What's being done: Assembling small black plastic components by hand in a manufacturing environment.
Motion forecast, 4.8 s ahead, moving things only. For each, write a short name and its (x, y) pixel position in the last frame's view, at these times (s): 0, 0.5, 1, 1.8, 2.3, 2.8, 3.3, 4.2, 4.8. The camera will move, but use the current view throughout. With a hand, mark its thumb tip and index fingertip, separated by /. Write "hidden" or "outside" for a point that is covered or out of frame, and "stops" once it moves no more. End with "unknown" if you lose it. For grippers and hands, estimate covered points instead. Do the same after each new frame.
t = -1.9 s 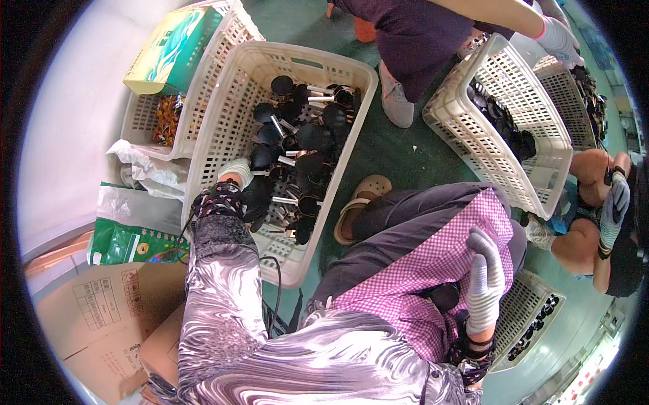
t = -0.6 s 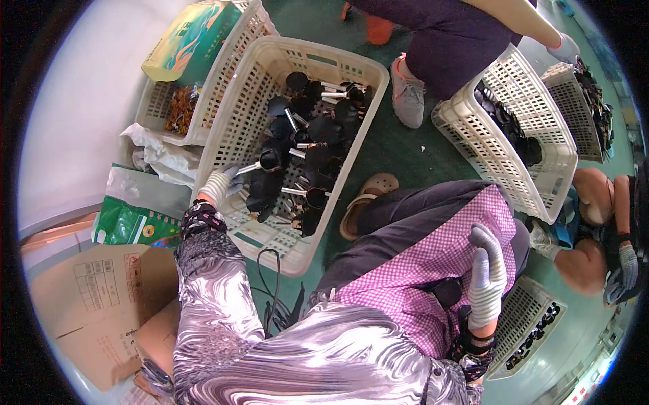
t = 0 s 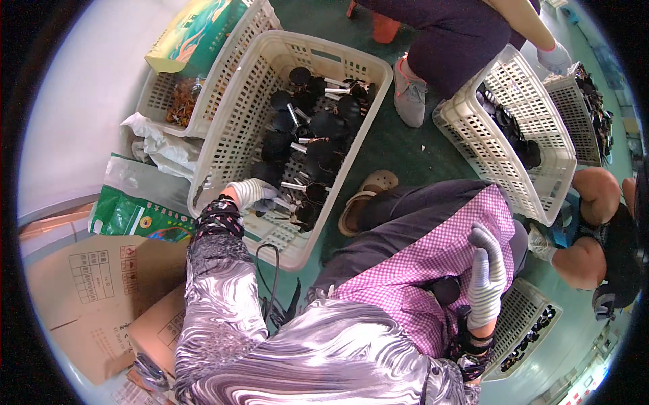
black lenses in metal clip: hidden hidden hidden (293, 110) (300, 111) (309, 119) (310, 123) (304, 126) (273, 107)
left hand: (280, 194)/(281, 198) (284, 193)/(283, 193) (282, 158)/(276, 157) (298, 114)/(283, 112) (298, 112)/(289, 123) (309, 121)/(307, 125) (318, 127)/(311, 129) (315, 136)/(310, 125) (263, 109)/(272, 107)

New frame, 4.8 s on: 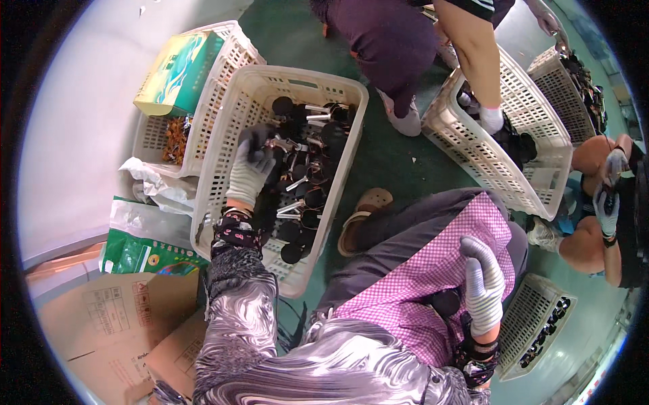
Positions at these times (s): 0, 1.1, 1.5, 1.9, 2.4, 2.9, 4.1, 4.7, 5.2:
black round lenses: hidden hidden hidden hidden (443, 287) (461, 287) (469, 272) (478, 285) (490, 280)
metal spring clip: hidden hidden hidden hidden (496, 225) (510, 249) (510, 281) (474, 284) (497, 292)
black lenses in metal clip: (260, 140) (254, 164) hidden hidden hidden hidden hidden hidden hidden
left hand: (250, 144)/(259, 139) (246, 168)/(256, 165) (303, 126)/(309, 114) (456, 247)/(470, 243) (434, 293)/(447, 282) (455, 291)/(462, 281) (483, 245)/(483, 246) (498, 262)/(489, 269) (505, 268)/(500, 255)
right hand: (473, 260)/(467, 247) (474, 271)/(469, 254) (559, 266)/(557, 249) (513, 255)/(510, 251) (494, 223)/(495, 215) (517, 254)/(515, 250) (500, 321)/(486, 295) (464, 307)/(497, 275) (477, 319)/(487, 310)

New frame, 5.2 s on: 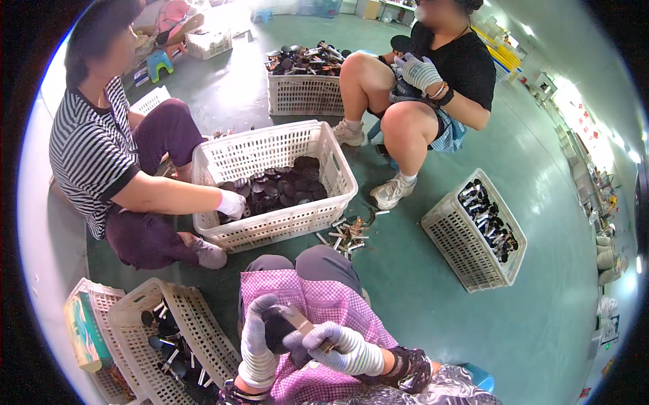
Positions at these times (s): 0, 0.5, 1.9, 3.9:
black round lenses: (277, 329) (259, 312) (274, 334) hidden
metal spring clip: (303, 325) (309, 321) (284, 336) hidden
left hand: (260, 319)/(280, 302) (232, 299)/(264, 286) (273, 320)/(295, 319) outside
right hand: (316, 353)/(307, 344) (322, 358)/(316, 344) (290, 339)/(284, 353) (307, 300)/(291, 289)

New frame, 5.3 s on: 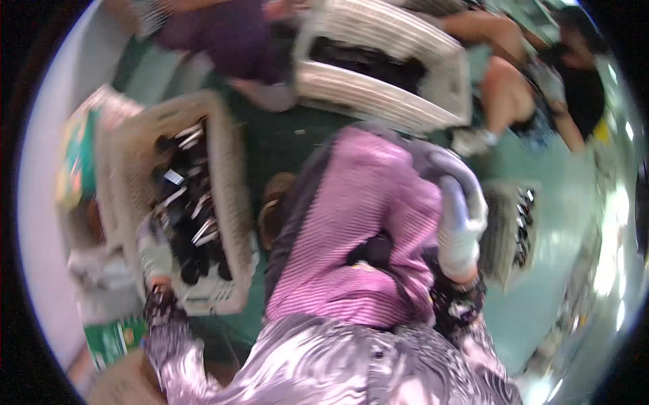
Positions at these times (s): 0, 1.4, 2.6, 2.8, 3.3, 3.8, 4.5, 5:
black round lenses: hidden (399, 220) (434, 215) (417, 195) (412, 193) (418, 206) (433, 223) (391, 180)
metal spring clip: hidden (396, 164) (430, 206) (448, 204) (420, 236) (398, 232) (456, 218) (252, 193)
left hand: (165, 223)/(160, 210) (410, 216)/(385, 216) (434, 218)/(430, 190) (403, 165)/(422, 170) (392, 142)/(432, 156) (412, 166)/(435, 190) (426, 190)/(428, 165) (383, 187)/(384, 154)
right hand: (451, 183)/(442, 163) (397, 171)/(393, 168) (418, 252)/(421, 237) (431, 251)/(438, 236) (445, 270)/(408, 271) (421, 239)/(384, 270) (462, 219)/(425, 210) (424, 222)/(424, 181)

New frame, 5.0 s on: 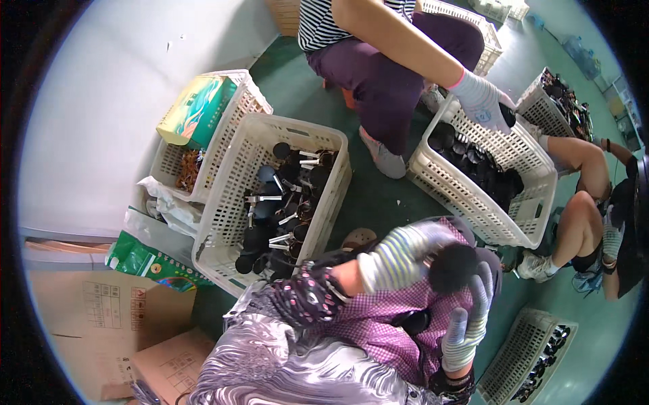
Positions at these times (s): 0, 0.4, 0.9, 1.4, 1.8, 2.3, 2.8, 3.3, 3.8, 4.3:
black round lenses: (452, 267) (289, 190) hidden hidden hidden hidden hidden hidden hidden hidden
metal spring clip: (341, 229) (275, 188) hidden hidden hidden hidden hidden hidden hidden hidden
left hand: (444, 270)/(456, 245) (286, 197)/(283, 185) (294, 217)/(303, 204) (261, 205)/(262, 195) (268, 196)/(266, 184) (283, 173)/(280, 168) (273, 160)/(272, 161) (286, 183)/(275, 183) (281, 186)/(271, 185) (261, 168)/(256, 178)
right hand: (462, 308)/(476, 277) (467, 290)/(467, 267) (456, 284)/(456, 268) (443, 279)/(441, 266) (440, 280)/(436, 271) (443, 285)/(439, 275) (441, 280)/(436, 272) (439, 279)/(433, 270) (435, 279)/(429, 271) (431, 276)/(427, 269)

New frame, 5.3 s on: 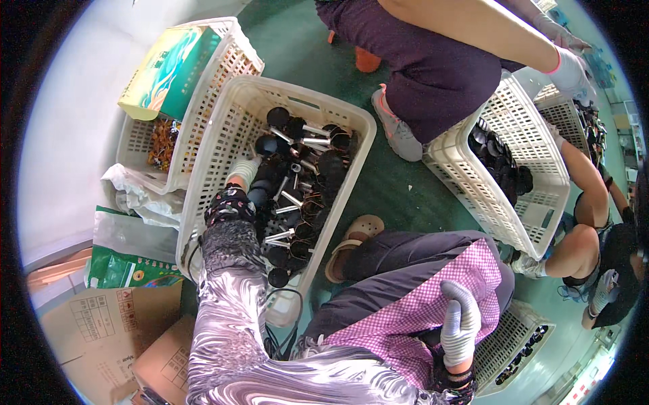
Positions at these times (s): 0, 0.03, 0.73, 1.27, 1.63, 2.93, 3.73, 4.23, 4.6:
left hand: (268, 156)/(259, 158) (271, 154)/(260, 157) (287, 135)/(269, 128) (289, 133)/(272, 133) (258, 128)/(253, 145) (267, 123)/(259, 121) (282, 129)/(276, 120) (278, 134)/(266, 118) (302, 179)/(295, 167)

